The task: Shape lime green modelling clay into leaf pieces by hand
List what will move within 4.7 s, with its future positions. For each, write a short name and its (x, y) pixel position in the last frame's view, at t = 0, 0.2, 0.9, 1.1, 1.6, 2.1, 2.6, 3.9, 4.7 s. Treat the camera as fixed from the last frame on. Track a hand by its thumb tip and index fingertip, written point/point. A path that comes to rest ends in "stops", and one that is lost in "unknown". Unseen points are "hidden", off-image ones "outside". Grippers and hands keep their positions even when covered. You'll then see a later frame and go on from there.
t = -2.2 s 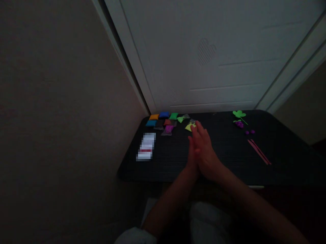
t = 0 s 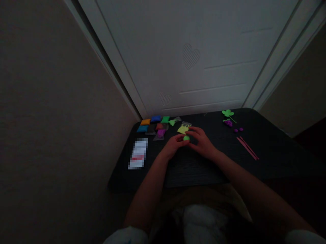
lime green clay piece: (186, 138) (188, 141) (188, 141) (188, 142) (190, 143) (189, 142) (191, 145) (191, 141) (196, 160)
left hand: (189, 142)/(190, 137) (190, 145)/(191, 138) (189, 144)/(191, 141) (189, 144)/(191, 140) (188, 143)/(190, 139) (186, 140)/(188, 136) (180, 136)/(182, 135) (176, 134)/(179, 133) (173, 137)/(187, 124)
right hand: (189, 143)/(186, 134) (189, 145)/(186, 138) (190, 146)/(187, 137) (189, 146)/(187, 138) (189, 147)/(186, 138) (190, 145)/(188, 137) (192, 149)/(190, 142) (191, 145)/(188, 138) (212, 160)/(202, 126)

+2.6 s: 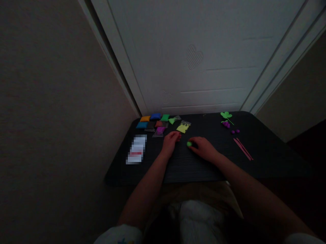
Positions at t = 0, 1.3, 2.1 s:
lime green clay piece: (189, 144) (190, 139) (195, 155)
left hand: (179, 134)/(181, 134) (175, 132)/(178, 131) (173, 133)/(187, 121)
right hand: (190, 147)/(188, 141) (189, 143)/(187, 137) (210, 155)/(202, 123)

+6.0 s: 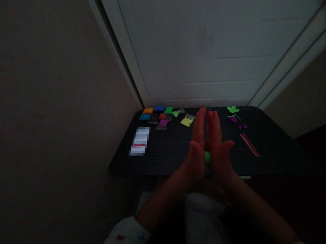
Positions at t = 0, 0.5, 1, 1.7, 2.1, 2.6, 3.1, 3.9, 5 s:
lime green clay piece: (207, 158) (205, 155) (192, 142) (181, 131) (194, 122) (191, 127) stops
left hand: (193, 146)/(205, 114) (181, 135)/(200, 112) (186, 140)/(196, 121) (166, 112)/(180, 102) (191, 124)/(190, 118) (192, 131)/(192, 124) (191, 130)/(191, 124) stops
right hand: (232, 140)/(216, 115) (231, 136)/(214, 114) (216, 137)/(208, 113) (189, 126)/(186, 117) (194, 126)/(195, 121) (195, 130)/(193, 124) (195, 129)/(193, 125) (194, 130)/(192, 126) (193, 129)/(193, 123)

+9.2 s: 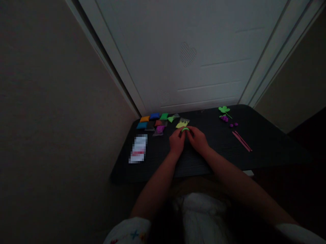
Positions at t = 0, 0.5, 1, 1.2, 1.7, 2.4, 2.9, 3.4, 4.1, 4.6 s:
left hand: (185, 132)/(185, 127) (184, 131)/(182, 126) (183, 131)/(181, 127) (184, 132)/(185, 128) (187, 133)/(186, 129) (186, 132)/(185, 130) (187, 132)/(185, 135) (187, 132)/(185, 133) (186, 133)/(185, 131) (184, 132)/(184, 130)

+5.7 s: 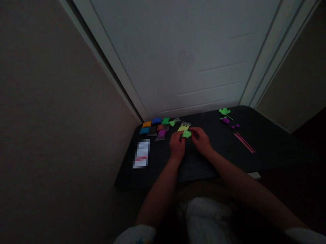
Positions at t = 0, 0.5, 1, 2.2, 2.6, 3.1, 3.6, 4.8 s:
lime green clay piece: (186, 134) (189, 129) (189, 136) (190, 139) stops
left hand: (183, 137)/(184, 132) (184, 133)/(184, 129) (186, 136)/(188, 135) (186, 136)/(189, 136) (187, 138)/(188, 138) (187, 140)/(188, 139) (186, 139)/(187, 140) (187, 138)/(190, 138)
right hand: (192, 135)/(190, 129) (195, 131)/(193, 131) (193, 135)/(190, 135) (192, 134)/(190, 138) (192, 134)/(190, 138) (192, 136)/(191, 138) (192, 136)/(191, 139) (192, 136)/(190, 136)

